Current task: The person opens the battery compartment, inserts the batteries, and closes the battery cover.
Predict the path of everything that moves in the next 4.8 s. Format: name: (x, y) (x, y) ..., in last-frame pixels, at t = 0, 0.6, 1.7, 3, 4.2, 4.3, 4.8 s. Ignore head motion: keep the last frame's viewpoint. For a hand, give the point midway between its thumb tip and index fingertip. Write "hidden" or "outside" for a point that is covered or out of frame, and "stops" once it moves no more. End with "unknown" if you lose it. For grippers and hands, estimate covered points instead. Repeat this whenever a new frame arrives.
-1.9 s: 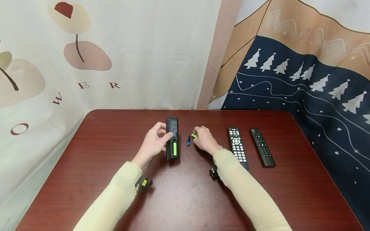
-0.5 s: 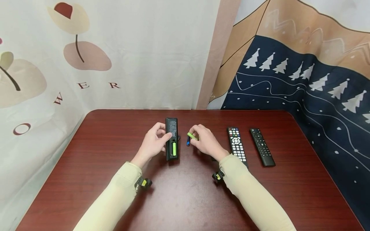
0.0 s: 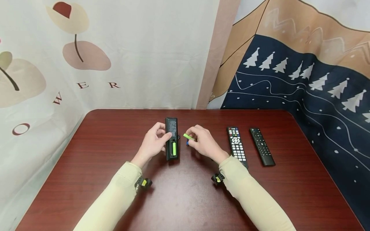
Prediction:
green battery: (188, 137) (185, 139) (179, 143) (176, 145) stops
right hand: (183, 139) (180, 141) (174, 144) (170, 141) stops

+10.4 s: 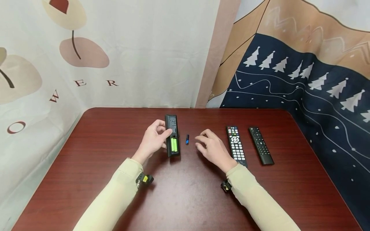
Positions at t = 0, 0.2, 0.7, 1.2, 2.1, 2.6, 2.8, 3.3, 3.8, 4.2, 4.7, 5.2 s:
black battery cover: hidden hidden hidden hidden (212, 147) (212, 146) (211, 146) (209, 143) (207, 142) (204, 142) (199, 144) (193, 144)
right hand: (191, 141) (194, 141) (199, 142) (203, 145) (206, 147) (205, 146) (204, 145) (202, 142) (198, 140) (195, 140) (189, 143) (185, 143)

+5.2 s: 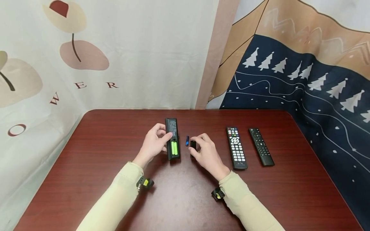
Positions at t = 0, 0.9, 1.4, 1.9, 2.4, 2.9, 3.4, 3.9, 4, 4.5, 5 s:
black battery cover: (193, 145) (185, 145) (182, 144) (180, 145) (179, 145) (178, 145) (177, 147) (176, 146) stops
right hand: (185, 144) (177, 144) (174, 143) (172, 143) (171, 144) (172, 143) (172, 143) (171, 142) (171, 142) (170, 144) (168, 146)

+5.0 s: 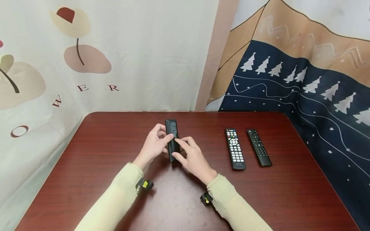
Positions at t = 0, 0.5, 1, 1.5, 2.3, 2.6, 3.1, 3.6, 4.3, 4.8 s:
black remote control: (172, 140) (172, 140) (171, 140) (169, 141) (164, 140) (161, 138) (158, 139) (153, 140) (144, 141) (140, 140)
left hand: (165, 133) (165, 134) (163, 134) (161, 135) (156, 135) (153, 134) (150, 135) (145, 136) (139, 136) (136, 135)
right hand: (169, 147) (167, 148) (167, 148) (166, 148) (166, 147) (169, 146) (175, 145) (181, 144) (189, 141) (193, 141)

